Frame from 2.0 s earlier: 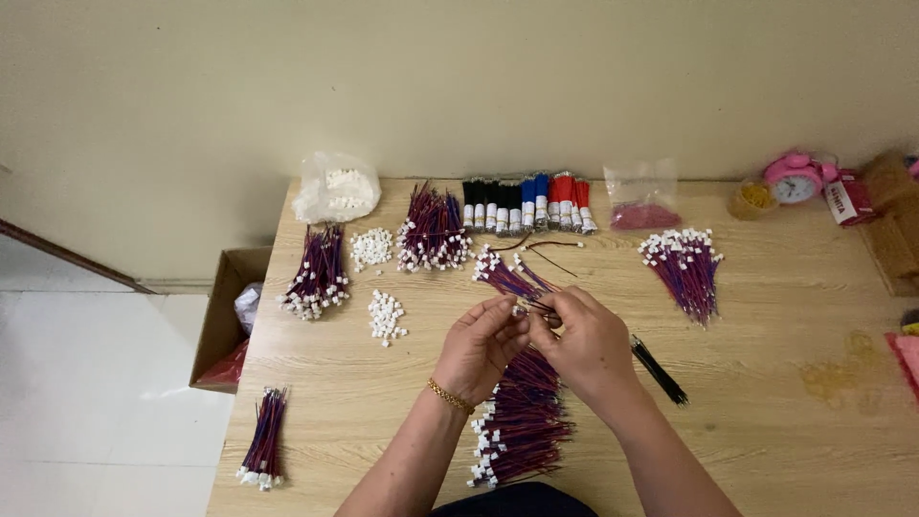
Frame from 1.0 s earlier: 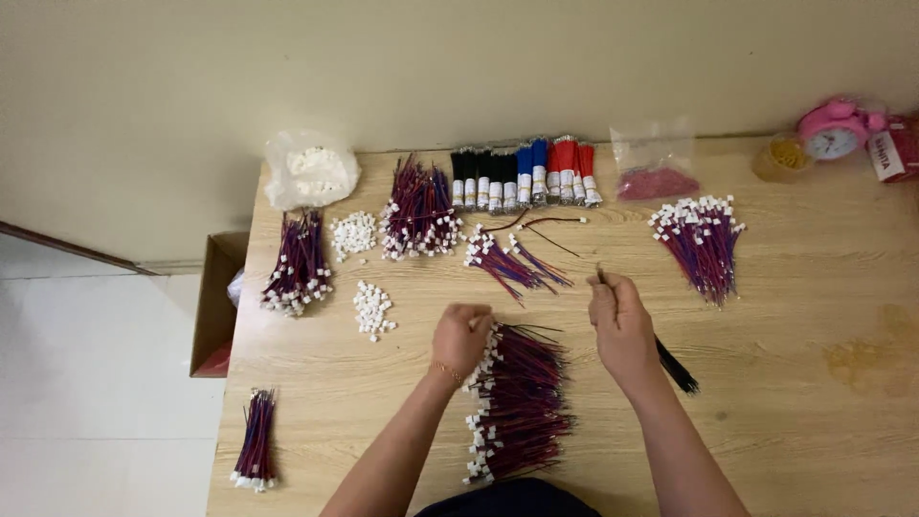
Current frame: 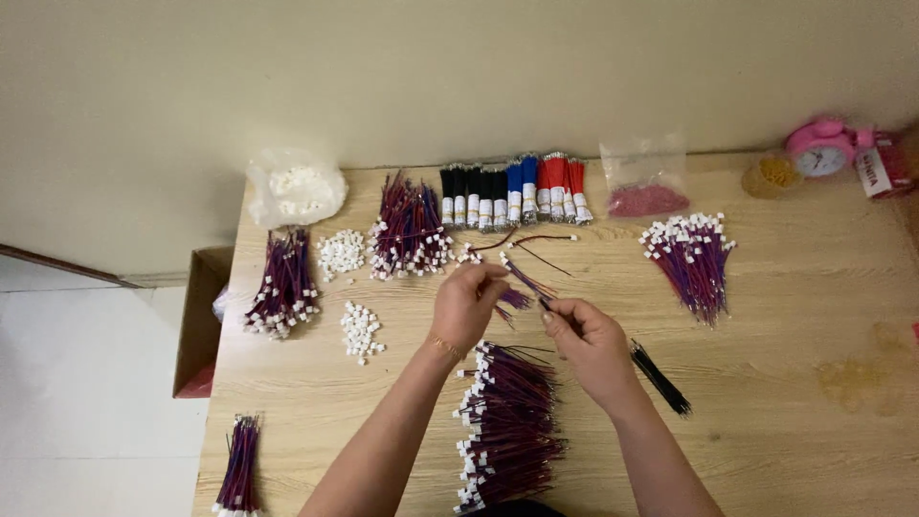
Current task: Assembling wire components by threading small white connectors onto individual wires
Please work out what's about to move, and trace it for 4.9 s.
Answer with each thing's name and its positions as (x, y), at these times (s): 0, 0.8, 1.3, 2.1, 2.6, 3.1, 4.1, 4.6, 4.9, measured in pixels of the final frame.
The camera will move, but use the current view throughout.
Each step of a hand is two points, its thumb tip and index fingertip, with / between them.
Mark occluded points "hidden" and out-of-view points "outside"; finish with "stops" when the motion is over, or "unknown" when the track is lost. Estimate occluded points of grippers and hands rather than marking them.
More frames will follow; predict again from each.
red and blue wires with white connector: (498, 287) (507, 358) (505, 375) (513, 359) hidden hidden hidden hidden hidden
red and blue wires with white connector: hidden hidden hidden hidden hidden (524, 279) (506, 361) (511, 369) (516, 366)
small bunch of black wires: (554, 312) (539, 369) (549, 383) (549, 346) (580, 320) (566, 314) (543, 372) (541, 378) (545, 369)
left hand: (508, 285)/(506, 275) (505, 357)/(509, 347) (495, 363)/(507, 348) (502, 352)/(504, 343) (508, 282)/(509, 272) (507, 274)/(510, 269) (499, 356)/(513, 347) (503, 353)/(519, 346) (507, 353)/(523, 347)
right hand: (547, 318)/(544, 312) (514, 374)/(514, 374) (514, 400)/(522, 396) (543, 352)/(530, 355) (572, 318)/(571, 322) (557, 317)/(555, 315) (522, 379)/(529, 371) (524, 385)/(529, 381) (529, 375)/(538, 377)

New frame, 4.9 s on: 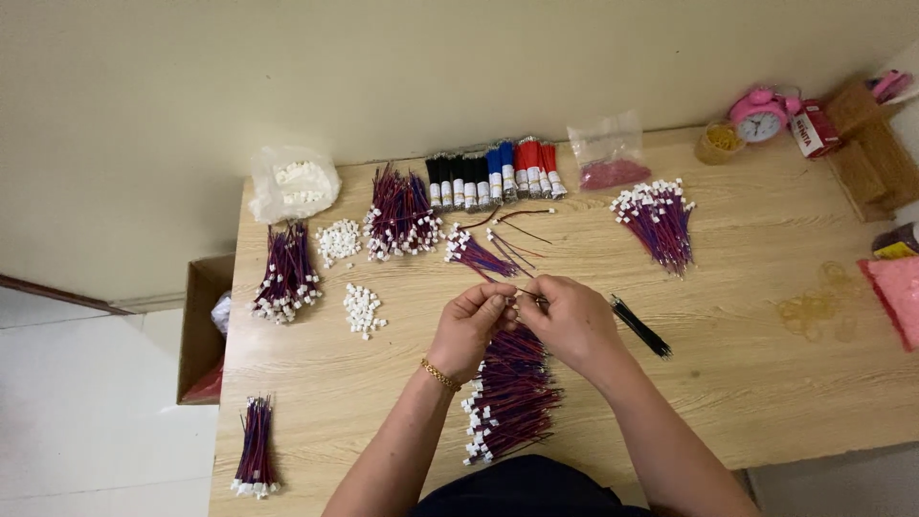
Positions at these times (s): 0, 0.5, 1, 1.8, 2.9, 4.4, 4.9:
red and blue wires with white connector: hidden hidden hidden (499, 260) (507, 298) (506, 319) (506, 319)
small bunch of black wires: (534, 297) (531, 290) (540, 280) (556, 268) (530, 304) hidden hidden
bundle of black wires: (640, 327) (640, 327) (640, 327) (640, 327) (640, 327) (629, 319) (619, 325)
left hand: (501, 297)/(514, 290) (503, 293)/(511, 286) (497, 307)/(495, 301) (482, 245)/(485, 249) (495, 302)/(504, 288) (481, 268)/(483, 262) (488, 236)/(487, 238)
right hand: (521, 303)/(529, 306) (517, 295)/(526, 299) (540, 277)/(534, 285) (551, 272)/(549, 268) (521, 306)/(525, 305) (622, 322)/(641, 312) (615, 327)/(626, 323)

